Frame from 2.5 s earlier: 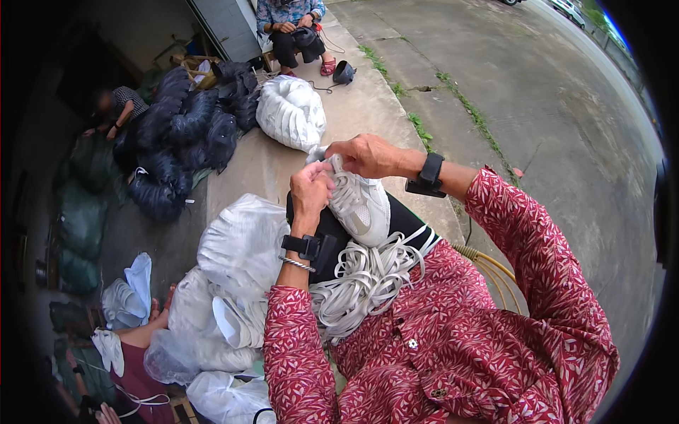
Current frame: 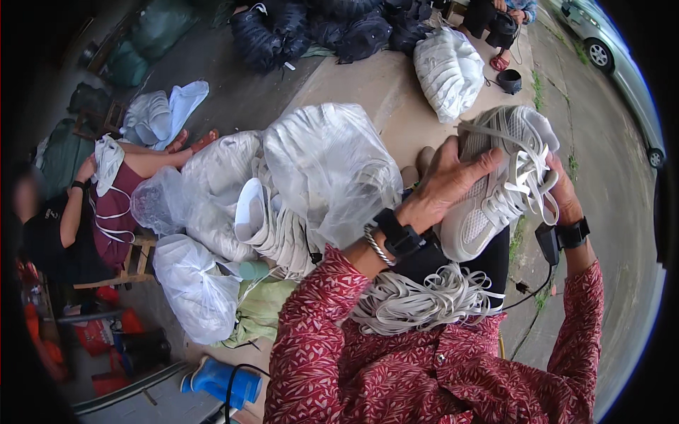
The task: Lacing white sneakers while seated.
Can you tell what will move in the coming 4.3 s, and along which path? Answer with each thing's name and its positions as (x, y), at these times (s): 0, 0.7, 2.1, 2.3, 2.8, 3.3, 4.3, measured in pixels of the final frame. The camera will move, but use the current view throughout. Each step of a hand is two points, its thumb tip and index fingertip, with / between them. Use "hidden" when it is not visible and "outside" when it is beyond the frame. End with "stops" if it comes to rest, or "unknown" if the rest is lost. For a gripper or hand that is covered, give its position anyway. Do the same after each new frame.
white sneaker: (495, 182) (339, 187) hidden hidden hidden hidden hidden
stack of white shoe uppers: (377, 184) (377, 184) (377, 184) (377, 184) (377, 184) (377, 184) (389, 178)
left hand: (496, 154)/(487, 143) (332, 199)/(326, 183) (341, 212)/(329, 212) (381, 218)/(376, 220) (362, 190)/(367, 194) (384, 190)/(379, 180) (374, 172)/(375, 161)
right hand: (545, 146)/(519, 138) (374, 183)/(322, 155) (505, 188)/(504, 184) (506, 188)/(504, 186) stops

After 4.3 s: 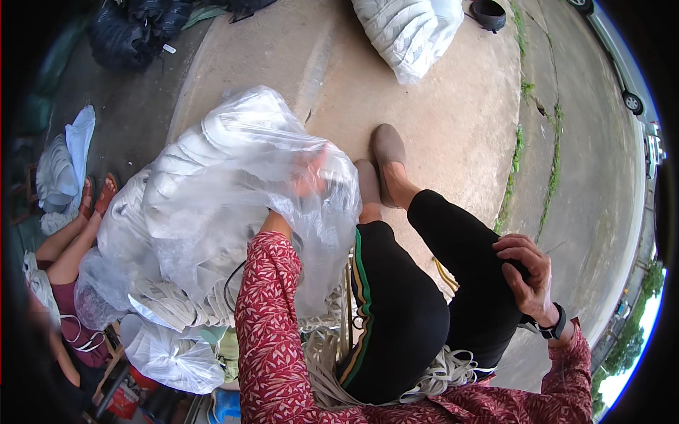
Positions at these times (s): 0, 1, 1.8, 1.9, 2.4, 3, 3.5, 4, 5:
large clear plastic bag of shoe uppers: (255, 191) (244, 283) (251, 296) stops
stack of white shoe uppers: (327, 178) (210, 265) (213, 352) (220, 350) (248, 309) (244, 298) (244, 296) (246, 313) (242, 326)
left hand: (305, 181)/(303, 162) (203, 295)/(187, 269) (181, 381)/(167, 359) (190, 377)/(179, 356) (245, 335)/(226, 322) (238, 318)/(205, 310) (228, 314)/(206, 300) (229, 337)/(218, 336) (258, 362)/(261, 345)
right hand: (509, 267)/(505, 257) (517, 271)/(516, 259) (533, 293)/(538, 279) (529, 290)/(534, 276) (529, 285)/(536, 271) (504, 286)/(509, 272) (521, 285)/(527, 271) (519, 285)/(523, 271) (515, 282)/(520, 267)

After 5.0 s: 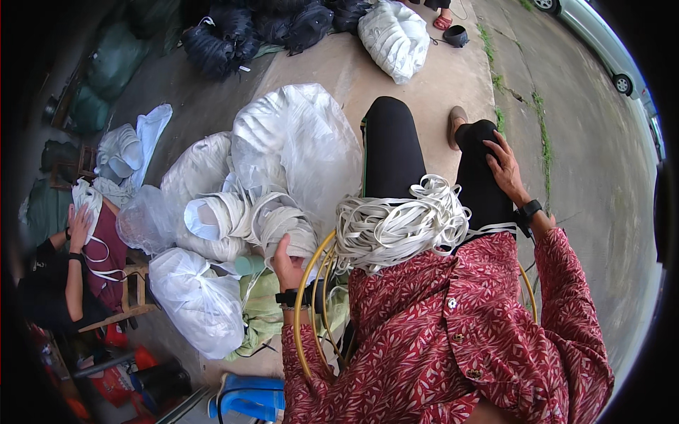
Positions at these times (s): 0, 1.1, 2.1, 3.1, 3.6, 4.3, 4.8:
stack of white shoe uppers: (278, 219) (447, 191) stops
white sneaker: (291, 235) (534, 180) (475, 137) (483, 134) (478, 134) (468, 141) (470, 138)
bundle of white shoelaces: (402, 224) (402, 224) (402, 224) (402, 224) (402, 224) (418, 221) (406, 222)
left hand: (285, 236)/(290, 230) (478, 101)/(508, 117) (460, 162)/(434, 141) (446, 172)/(450, 177) (445, 174)/(446, 181) (423, 202)/(416, 175) (465, 232)/(463, 222)
right hand: (491, 157)/(487, 142) (545, 190)/(498, 150) (472, 99)/(482, 84) (489, 103)/(481, 85) (486, 103)/(485, 88) (462, 108)/(454, 86) (461, 105)/(464, 81)

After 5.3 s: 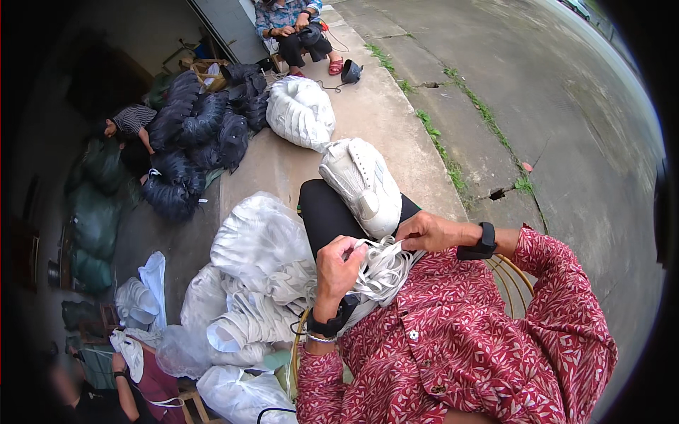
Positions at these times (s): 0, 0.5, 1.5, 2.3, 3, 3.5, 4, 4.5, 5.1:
flat white shoelace: (380, 244) (385, 239) (404, 158) (409, 183) (406, 171) (377, 209) (397, 196) (375, 207) (365, 198)
left hand: (361, 247)/(358, 246) (338, 224)/(346, 246) (270, 230)/(282, 244) (334, 235)/(343, 247) (347, 256)/(353, 262) (389, 228)/(378, 192) (356, 224)/(363, 230) (355, 229)/(360, 235) (372, 204)/(364, 221)
right hand: (405, 244)/(396, 244) (440, 210)/(416, 200) (521, 92)/(514, 88) (478, 126)/(474, 126) (468, 100)/(466, 104) (395, 204)/(392, 203) (424, 163)/(420, 155) (402, 187)/(401, 187) (371, 187)/(367, 187)

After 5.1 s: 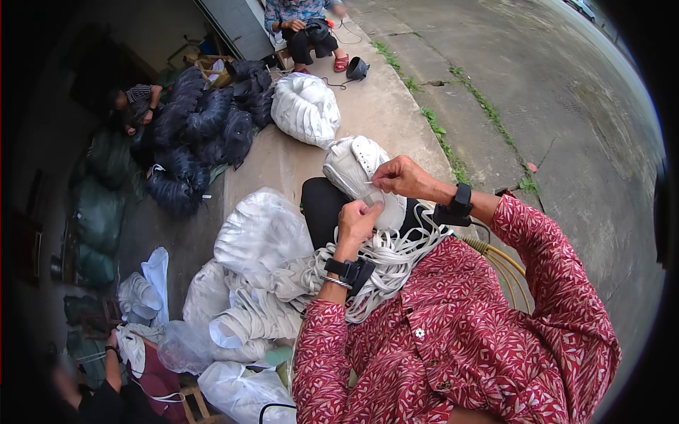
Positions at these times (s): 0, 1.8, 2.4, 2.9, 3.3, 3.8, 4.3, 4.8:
flat white shoelace: (371, 195) (364, 197) (362, 199) (363, 199) (360, 195) (357, 186) (339, 202) (369, 185)
left hand: (379, 201)/(370, 217) (360, 187)/(362, 201) (359, 190)/(362, 203) (357, 196)/(360, 200) (356, 193)/(352, 191) (354, 191)/(351, 191) (276, 257)/(273, 256) (349, 207)/(357, 212)
right hand: (378, 184)/(374, 184) (375, 179)/(374, 179) (365, 190)/(360, 177) (371, 182)/(367, 173) (365, 181)/(368, 178) (360, 178)/(342, 149) (371, 175)/(351, 150) (412, 189)/(395, 168)

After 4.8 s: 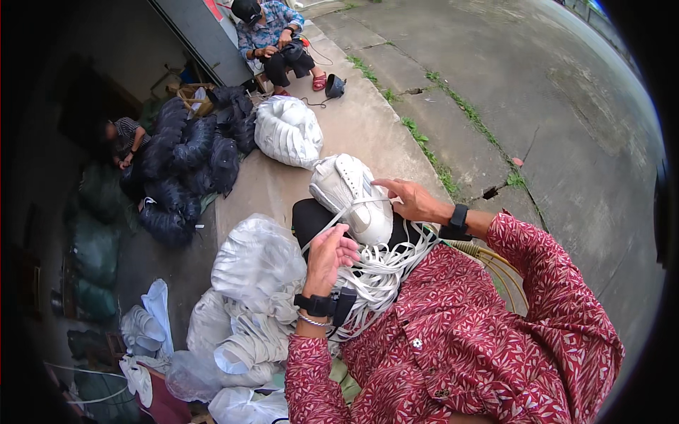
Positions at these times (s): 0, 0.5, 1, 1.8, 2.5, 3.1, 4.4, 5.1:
flat white shoelace: (353, 204) (350, 207) (347, 209) (352, 205) (356, 202) (359, 199) (353, 203) (344, 214)
left hand: (336, 227)/(345, 231) (281, 250)/(288, 247) (210, 314)/(213, 311) (211, 396)/(215, 396) (209, 386)/(210, 382) (332, 217)/(339, 224) (340, 218)/(340, 220) (340, 218)/(337, 222)
right hand: (397, 202)/(378, 184) (395, 182)/(393, 180) (390, 171)/(381, 167) (547, 115)/(542, 111) (597, 154)/(593, 149) (597, 208)/(594, 207) (366, 195)/(364, 190) (344, 200)/(342, 194)

